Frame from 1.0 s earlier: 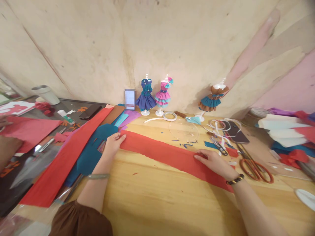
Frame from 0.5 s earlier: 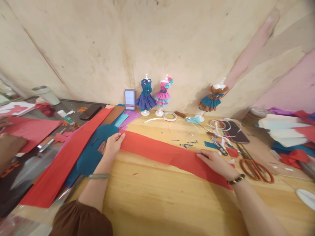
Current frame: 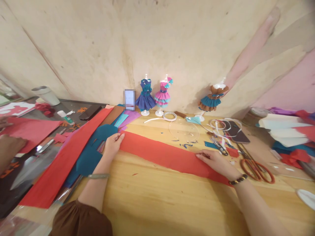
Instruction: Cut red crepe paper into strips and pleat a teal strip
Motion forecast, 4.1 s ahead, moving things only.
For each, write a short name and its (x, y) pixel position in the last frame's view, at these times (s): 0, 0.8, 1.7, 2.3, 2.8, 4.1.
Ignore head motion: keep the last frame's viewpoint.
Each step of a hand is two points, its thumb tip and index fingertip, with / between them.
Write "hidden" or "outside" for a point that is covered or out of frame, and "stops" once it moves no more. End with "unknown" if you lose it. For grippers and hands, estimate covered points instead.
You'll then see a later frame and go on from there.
left hand: (124, 135)/(123, 140) (124, 136)/(122, 139) (124, 136)/(123, 138) (123, 135)/(122, 138) (123, 135)/(122, 136) (140, 145)/(139, 141)
right hand: (197, 155)/(196, 158) (196, 155)/(195, 158) (196, 154)/(194, 157) (197, 155)/(195, 156) (196, 154)/(195, 156) (191, 156)/(189, 158)

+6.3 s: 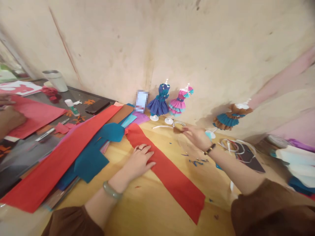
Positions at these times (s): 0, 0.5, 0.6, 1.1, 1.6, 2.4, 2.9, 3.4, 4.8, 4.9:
red crepe paper strip: (161, 167) (161, 168) (161, 169) (161, 168) (161, 167) (162, 169) (165, 173) (159, 164) (161, 163) (161, 163)
small folded brown paper piece: (178, 130) (166, 165) (166, 165) (167, 163) (195, 128) (195, 133) stops
left hand: (154, 162)/(154, 153) (155, 164)/(155, 154) (155, 164)/(155, 154) (155, 164)/(155, 154) (155, 165)/(155, 155) (154, 164)/(155, 150) (158, 171)/(160, 152) (148, 156)/(148, 144) (155, 165)/(153, 151) (155, 165)/(153, 152)
right hand: (184, 133)/(180, 130) (172, 164)/(167, 163) (172, 164)/(168, 163) (175, 159)/(169, 159) (197, 131)/(196, 129) (190, 188)/(185, 170) (197, 203)/(200, 208) (190, 188)/(189, 190) (188, 185)/(181, 173) (189, 186)/(180, 174)

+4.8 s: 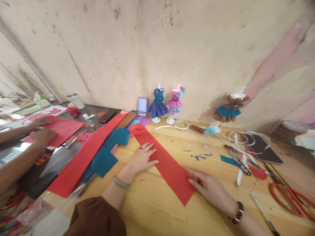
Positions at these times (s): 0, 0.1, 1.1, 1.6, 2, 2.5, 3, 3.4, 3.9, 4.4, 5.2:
left hand: (158, 162)/(156, 150) (158, 162)/(157, 150) (118, 135)/(120, 130) (120, 135)/(122, 137) (112, 126)/(113, 126) (108, 135)/(110, 131) (111, 146)/(111, 145) (109, 147)/(113, 145) (105, 145)/(111, 144) (113, 146)/(114, 144) (107, 142)/(109, 142)

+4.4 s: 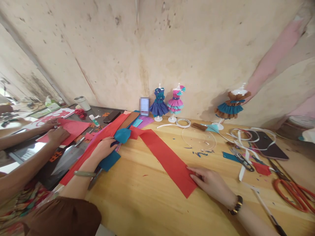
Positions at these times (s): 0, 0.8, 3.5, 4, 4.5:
teal crepe paper piece: (113, 151) (109, 151) (111, 159) stops
left hand: (117, 144)/(118, 142) (112, 140)/(114, 141) unknown

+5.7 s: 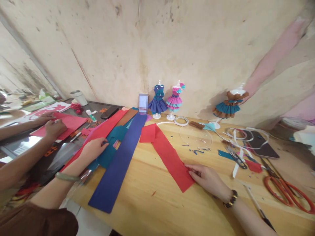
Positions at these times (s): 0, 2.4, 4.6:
red crepe paper strip: (166, 151) (173, 155) (138, 122)
teal crepe paper piece: (108, 149) (151, 115) (248, 176)
left hand: (109, 143)/(107, 144) (165, 115)/(163, 112) (123, 115)/(124, 115)
right hand: (190, 171)/(183, 167) (193, 163)/(194, 148) (249, 158)/(231, 147)

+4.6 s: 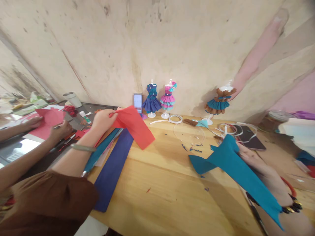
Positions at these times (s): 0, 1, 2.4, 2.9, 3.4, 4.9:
red crepe paper strip: (132, 121) (112, 138) (109, 132) stops
teal crepe paper piece: (234, 167) (215, 180) (220, 193) (184, 155) (184, 138) (156, 131)
left hand: (117, 115)/(118, 115) (121, 147)/(120, 141) (173, 179)/(169, 172) (147, 143)/(151, 137) (154, 144)/(154, 145) (144, 133)/(144, 128)
right hand: (232, 150)/(218, 142) (212, 162)/(200, 153) (232, 178)/(212, 164) (219, 159)/(213, 148) unknown

